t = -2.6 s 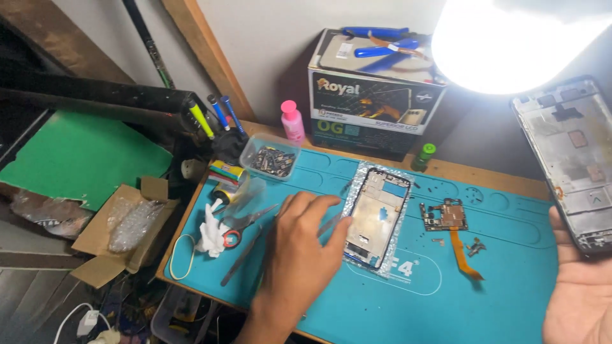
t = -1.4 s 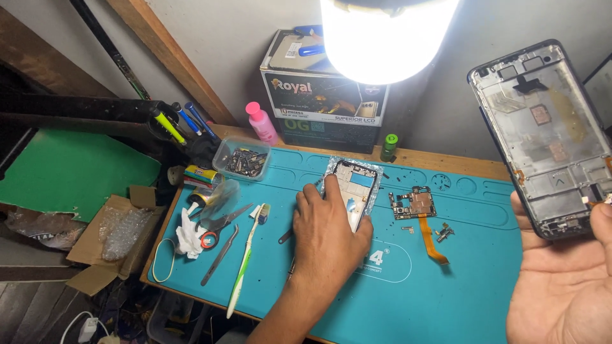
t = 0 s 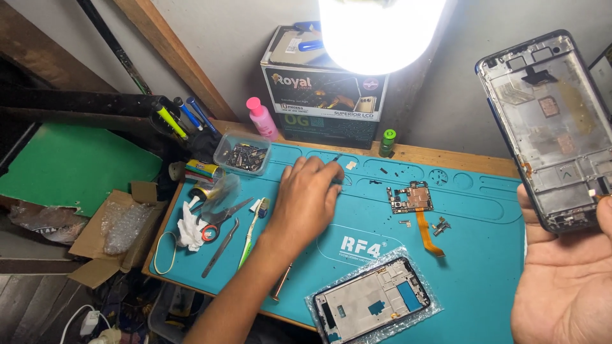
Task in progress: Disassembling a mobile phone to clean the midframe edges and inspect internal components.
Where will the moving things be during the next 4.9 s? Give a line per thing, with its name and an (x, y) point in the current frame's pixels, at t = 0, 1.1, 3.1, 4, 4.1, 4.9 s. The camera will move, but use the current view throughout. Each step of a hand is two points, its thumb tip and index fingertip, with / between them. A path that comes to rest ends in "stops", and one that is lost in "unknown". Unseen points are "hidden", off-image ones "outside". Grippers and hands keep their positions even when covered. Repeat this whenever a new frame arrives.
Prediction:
phone midframe with dark rim: (548, 132) (531, 133) hidden (392, 180) (384, 184) (342, 202)
small metal wire pin: hidden (277, 251) hidden (346, 186) (345, 190) hidden
left hand: (335, 189)/(339, 181) (346, 308)/(325, 275) (268, 254)/(272, 255) (345, 191)/(347, 182) (339, 194)/(344, 190) (346, 203)/(336, 173)
right hand: (604, 205)/(579, 175) (606, 236)/(587, 177) unknown

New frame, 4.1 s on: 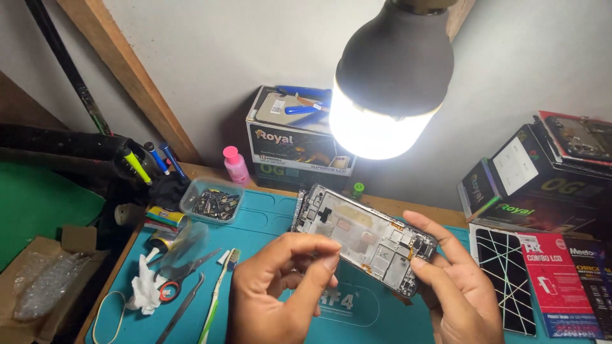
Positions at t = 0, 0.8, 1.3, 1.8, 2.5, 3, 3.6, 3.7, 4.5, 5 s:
phone midframe with dark rim: (365, 239) (327, 256) (328, 262) (326, 263) (325, 248) (324, 252) (314, 262) (313, 267) (319, 274) (319, 274)
small metal wire pin: (341, 251) hidden hidden hidden hidden (333, 270) (350, 268) (352, 265) (358, 262) (356, 260)
left hand: (334, 255)/(339, 250) (342, 263)/(332, 235) (332, 260)/(341, 248) (337, 274)/(347, 269) (327, 283)/(356, 265) (327, 264)/(329, 269) (349, 279)/(353, 279) (349, 275)/(352, 273) (346, 280)/(355, 272) (351, 277)/(355, 272)
right hand: (416, 259)/(411, 211) (373, 267)/(362, 225) (376, 270)/(364, 225) (359, 278)/(358, 263) (358, 274)/(361, 275) (379, 262)/(366, 238) (369, 262)/(350, 232) (368, 264)/(349, 233) (372, 264)/(358, 220) (373, 265)/(361, 220)

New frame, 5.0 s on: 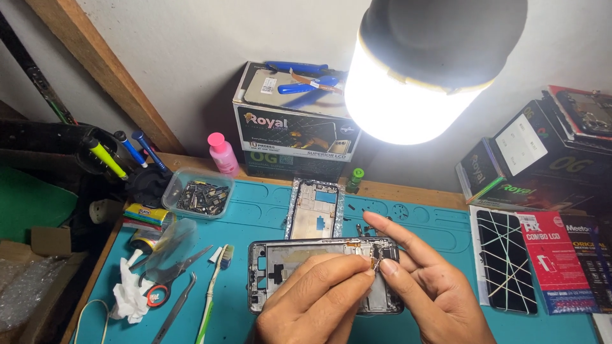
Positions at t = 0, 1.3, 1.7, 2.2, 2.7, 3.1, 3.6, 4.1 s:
phone midframe with dark rim: (324, 274) (324, 276) (326, 278) (328, 282) (327, 285) stops
left hand: (370, 285)/(372, 277) (364, 288)/(369, 279) (366, 286)/(372, 280) (359, 276)/(372, 280) (366, 287)/(374, 281) (368, 285)/(375, 284) (367, 285)/(373, 288) (362, 285)/(367, 290)
right hand: (384, 262)/(366, 213) (383, 263)/(364, 215) (384, 261)/(364, 231) (379, 266)/(364, 240) (378, 267)/(360, 244) (378, 266)/(360, 247) (381, 273)/(358, 237) (376, 276)/(355, 237)

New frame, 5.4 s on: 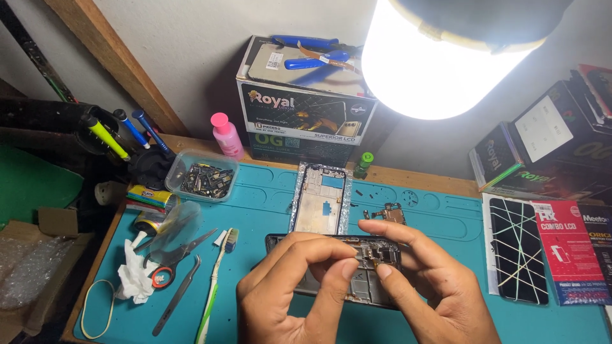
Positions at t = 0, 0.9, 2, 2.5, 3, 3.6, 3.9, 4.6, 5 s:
phone midframe with dark rim: (335, 269) (346, 273) (366, 308) (363, 307) (363, 307) (369, 314) (368, 315) (372, 316) (376, 318)
left hand: (349, 255)/(354, 258) (341, 263)/(333, 263) (336, 255)/(335, 259) (335, 254)/(334, 260) (336, 253)/(335, 259) (335, 263)/(343, 266) (335, 269)/(341, 275) stops
right hand: (379, 267)/(361, 227) (388, 245)/(367, 209) (367, 271)/(345, 241) (367, 270)/(345, 241) (368, 272)/(346, 242) (367, 280)/(346, 250) (365, 280)/(343, 249) (367, 282)/(344, 249) (370, 283)/(343, 248)

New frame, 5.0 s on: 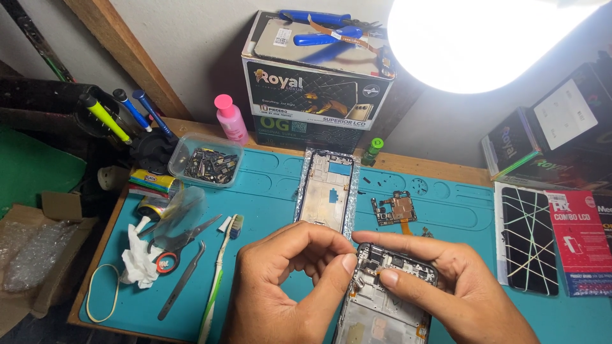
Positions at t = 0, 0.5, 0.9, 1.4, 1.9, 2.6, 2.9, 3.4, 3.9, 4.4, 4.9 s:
right hand: (381, 272)/(352, 236) (380, 270)/(352, 235) (378, 272)/(352, 236) (378, 273)/(353, 236) (374, 276)/(349, 241) (378, 279)/(350, 252) stops

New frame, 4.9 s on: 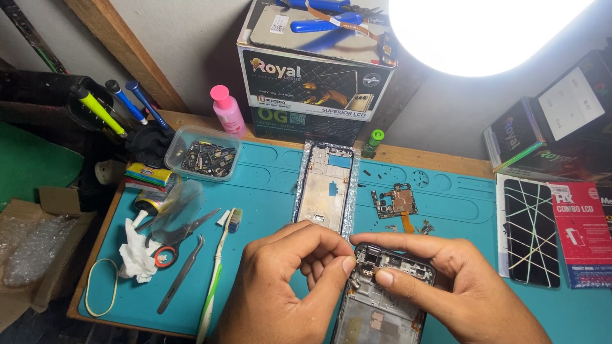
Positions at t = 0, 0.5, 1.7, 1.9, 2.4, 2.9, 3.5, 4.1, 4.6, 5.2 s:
phone midframe with dark rim: (383, 307) (385, 309) (388, 314) (387, 313) (392, 297) (405, 284) (409, 281) (407, 284) (392, 273) (373, 245)
small metal wire pin: hidden hidden hidden (362, 281) (367, 270) (373, 268) (377, 267) (382, 265) (372, 263) (360, 262)
left hand: (345, 259)/(349, 265) (343, 263)/(350, 272) (343, 270)/(350, 280) (348, 278)/(352, 284) (354, 266)/(356, 276) (356, 263)/(364, 271) (361, 261)/(365, 268) (363, 262)/(370, 269) (303, 238)/(311, 246) (345, 244)/(361, 241)
right hand: (376, 275)/(349, 242) (374, 276)/(347, 248) (379, 283)/(349, 251) (381, 284)/(352, 252) (400, 281)/(375, 238) (406, 277)/(382, 227) (404, 280)/(382, 230) (402, 280)/(382, 229) (396, 263)/(382, 214) (395, 237)/(410, 190)

